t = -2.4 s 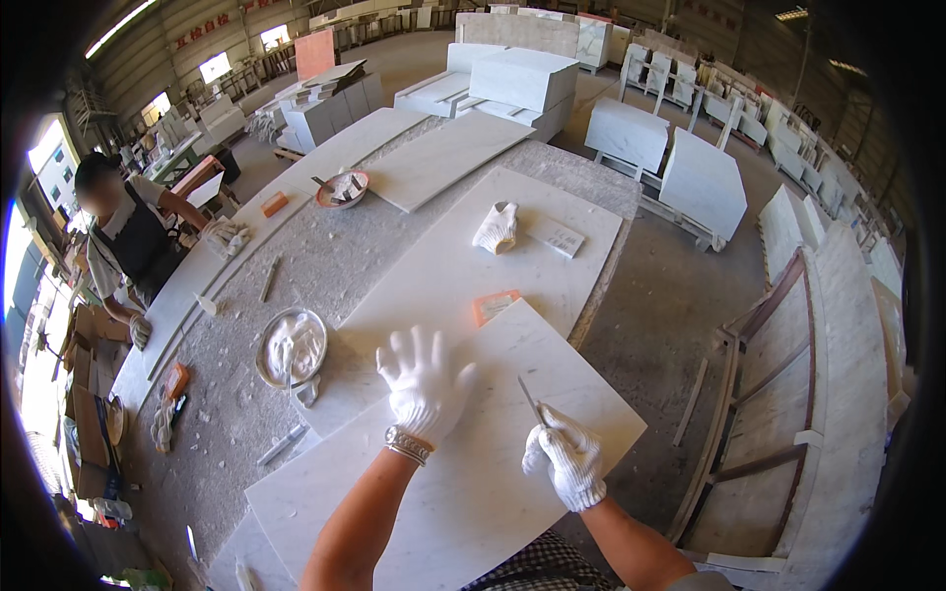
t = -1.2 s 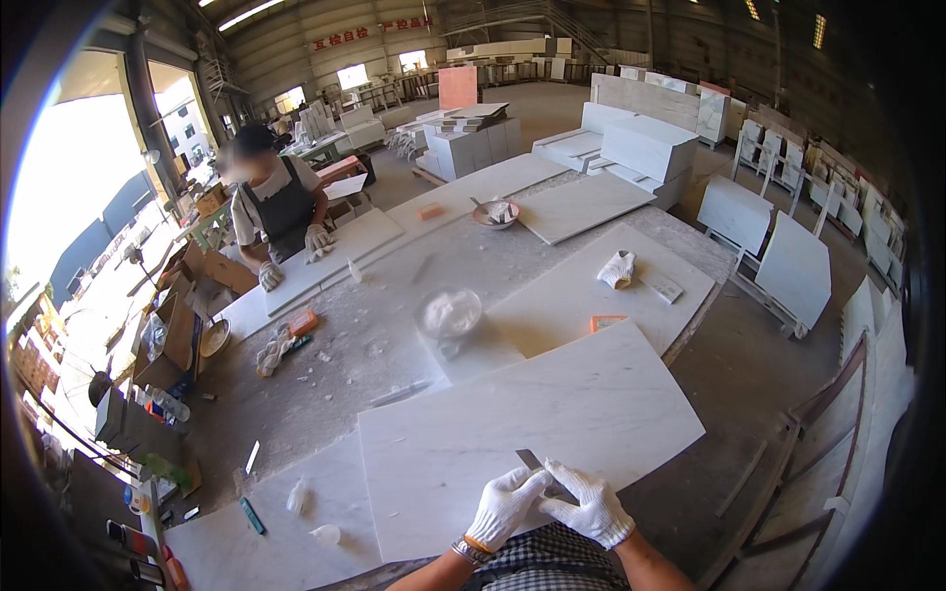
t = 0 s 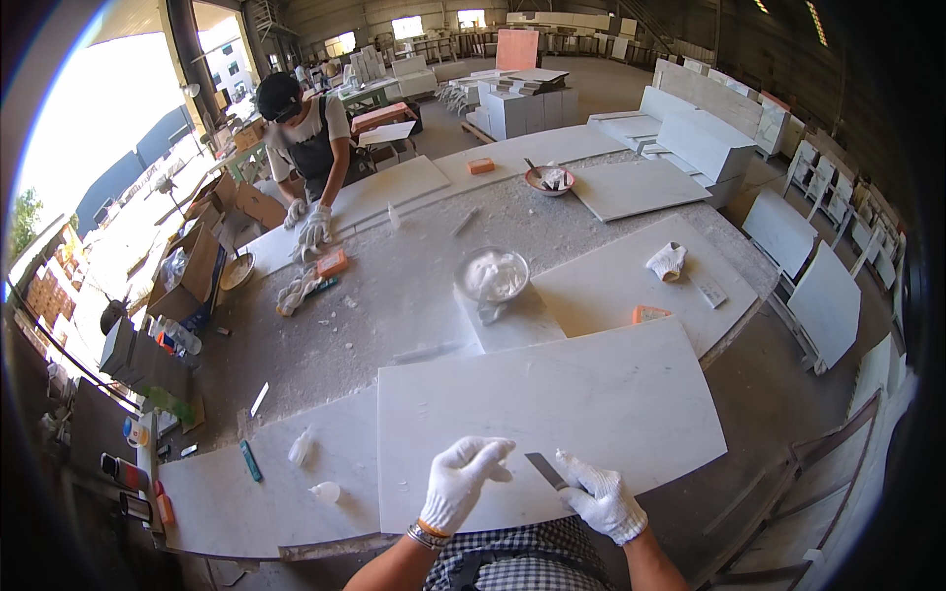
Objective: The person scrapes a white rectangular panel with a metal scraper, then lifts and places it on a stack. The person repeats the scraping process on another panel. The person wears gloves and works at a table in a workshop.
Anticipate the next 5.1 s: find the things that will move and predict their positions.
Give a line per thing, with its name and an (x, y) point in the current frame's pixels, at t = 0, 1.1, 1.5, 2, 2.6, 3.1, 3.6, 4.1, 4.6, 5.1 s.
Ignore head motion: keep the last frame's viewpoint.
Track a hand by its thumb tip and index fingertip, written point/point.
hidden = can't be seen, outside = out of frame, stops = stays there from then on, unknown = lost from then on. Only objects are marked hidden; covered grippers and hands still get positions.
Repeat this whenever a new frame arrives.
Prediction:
flat metal scraper blade: (545, 471) (602, 424) (609, 421) (610, 418) (607, 417) (590, 404) (630, 379) (633, 378) (557, 428) (650, 408)
left hand: (494, 448)/(500, 446) (442, 425)/(404, 385) (417, 503)/(364, 454) (427, 490)/(374, 452) (499, 514)/(482, 460) (519, 500)/(506, 446) (577, 436)/(568, 385) (576, 467)/(581, 415) (562, 431)/(559, 431) (574, 434)/(568, 387)
right hand: (566, 492)/(564, 453) (602, 454)/(607, 413) (608, 452)/(615, 414) (611, 449)/(618, 412) (606, 448)/(612, 412) (593, 433)/(596, 400) (623, 407)/(631, 377) (624, 404)/(627, 378) (570, 457)/(579, 416) (638, 436)/(641, 409)

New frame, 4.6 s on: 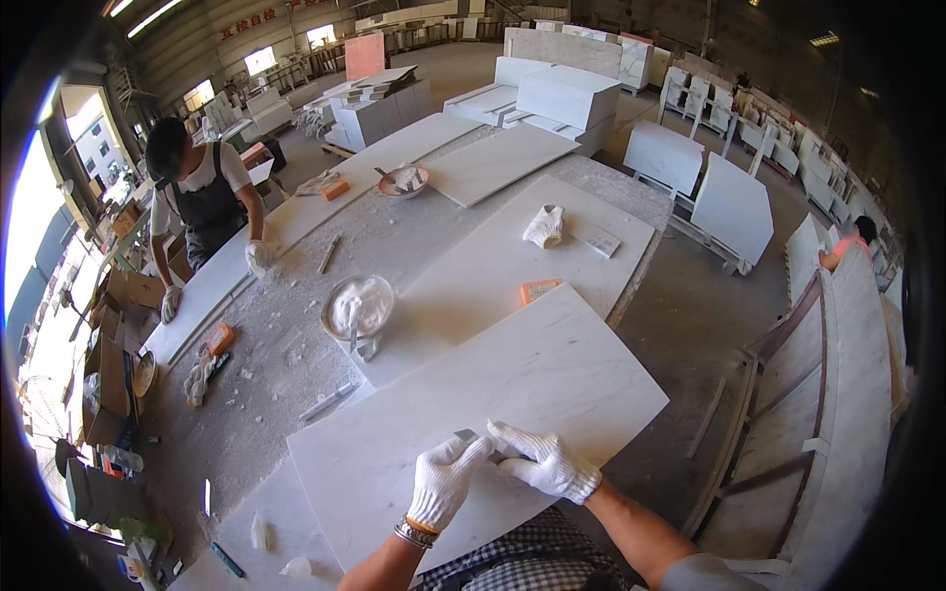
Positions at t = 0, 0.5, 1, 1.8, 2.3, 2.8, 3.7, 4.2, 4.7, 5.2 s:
flat metal scraper blade: (476, 440) (568, 387) (508, 377) (454, 382) (449, 386) (443, 385) (440, 396) (569, 350) (593, 348) (596, 363)
left hand: (482, 443)/(481, 442) (499, 438)/(475, 393) (448, 410)/(391, 381) (449, 415)/(388, 388) (450, 415)/(387, 388) (452, 415)/(388, 387) (451, 413)/(389, 387) (530, 476)/(509, 422) (524, 463)/(503, 410) (542, 376)/(507, 332)
right hand: (503, 463)/(494, 422) (566, 419)/(560, 391) (512, 395)/(511, 394) (469, 394)/(464, 375) (467, 398)/(456, 378) (465, 397)/(454, 382) (461, 403)/(449, 386) (576, 371)/(570, 351) (597, 370)/(593, 347) (602, 385)/(599, 358)

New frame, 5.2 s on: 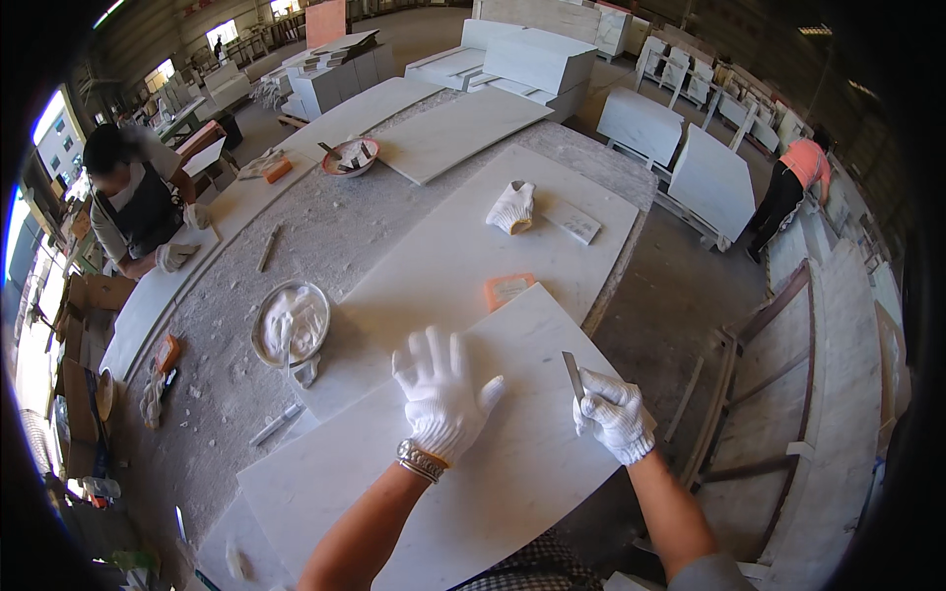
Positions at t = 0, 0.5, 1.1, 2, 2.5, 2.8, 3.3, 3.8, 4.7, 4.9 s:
flat metal scraper blade: (573, 377) (541, 355) (520, 326) (500, 336) (545, 335) (546, 334) (534, 405) (557, 435) (495, 456) (480, 460)
left hand: (510, 394)/(467, 343) (442, 406)/(398, 361) (443, 404)/(396, 358) (440, 403)/(394, 358) (502, 417)/(480, 356) (568, 494)/(570, 440) (535, 512)/(538, 461) (528, 549)/(523, 508) (301, 469)/(250, 453) (352, 498)/(302, 455)
right hand: (581, 403)/(577, 371) (551, 379)/(552, 351) (531, 345)/(523, 325) (523, 346)/(514, 327) (556, 359)/(556, 333) (555, 361)/(557, 335) (551, 429)/(548, 392) (575, 459)/(573, 425) (522, 475)/(507, 448) (503, 481)/(489, 453)

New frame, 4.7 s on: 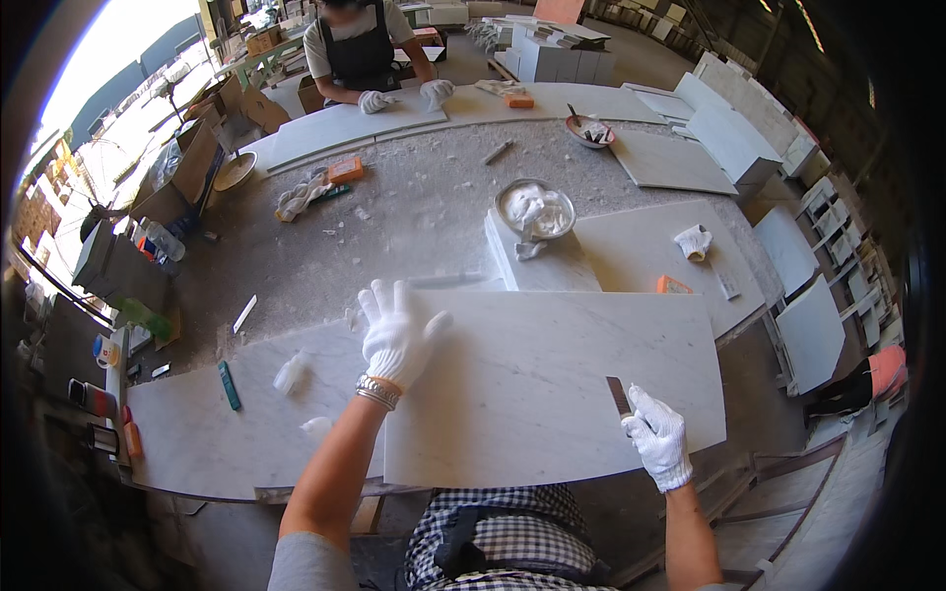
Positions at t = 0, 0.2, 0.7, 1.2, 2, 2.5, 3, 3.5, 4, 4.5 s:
flat metal scraper blade: (619, 397) (610, 393) (492, 348) (488, 338) (468, 342) (571, 342) (595, 356) (554, 378) (455, 413) (433, 414)
left hand: (449, 324)/(402, 286) (483, 372)/(462, 313) (412, 355)/(400, 339) (413, 357)/(406, 343) (415, 357)/(408, 341) (534, 450)/(537, 397) (506, 510)/(513, 457) (490, 519)/(488, 464) (448, 497)/(386, 431) (453, 499)/(398, 430)
right hand: (629, 423)/(633, 394) (617, 418)/(621, 390) (506, 374)/(507, 343) (486, 359)/(490, 333) (482, 362)/(484, 341) (576, 367)/(580, 343) (596, 381)/(598, 357) (558, 404)/(557, 375) (474, 429)/(463, 401) (461, 431)/(444, 405)

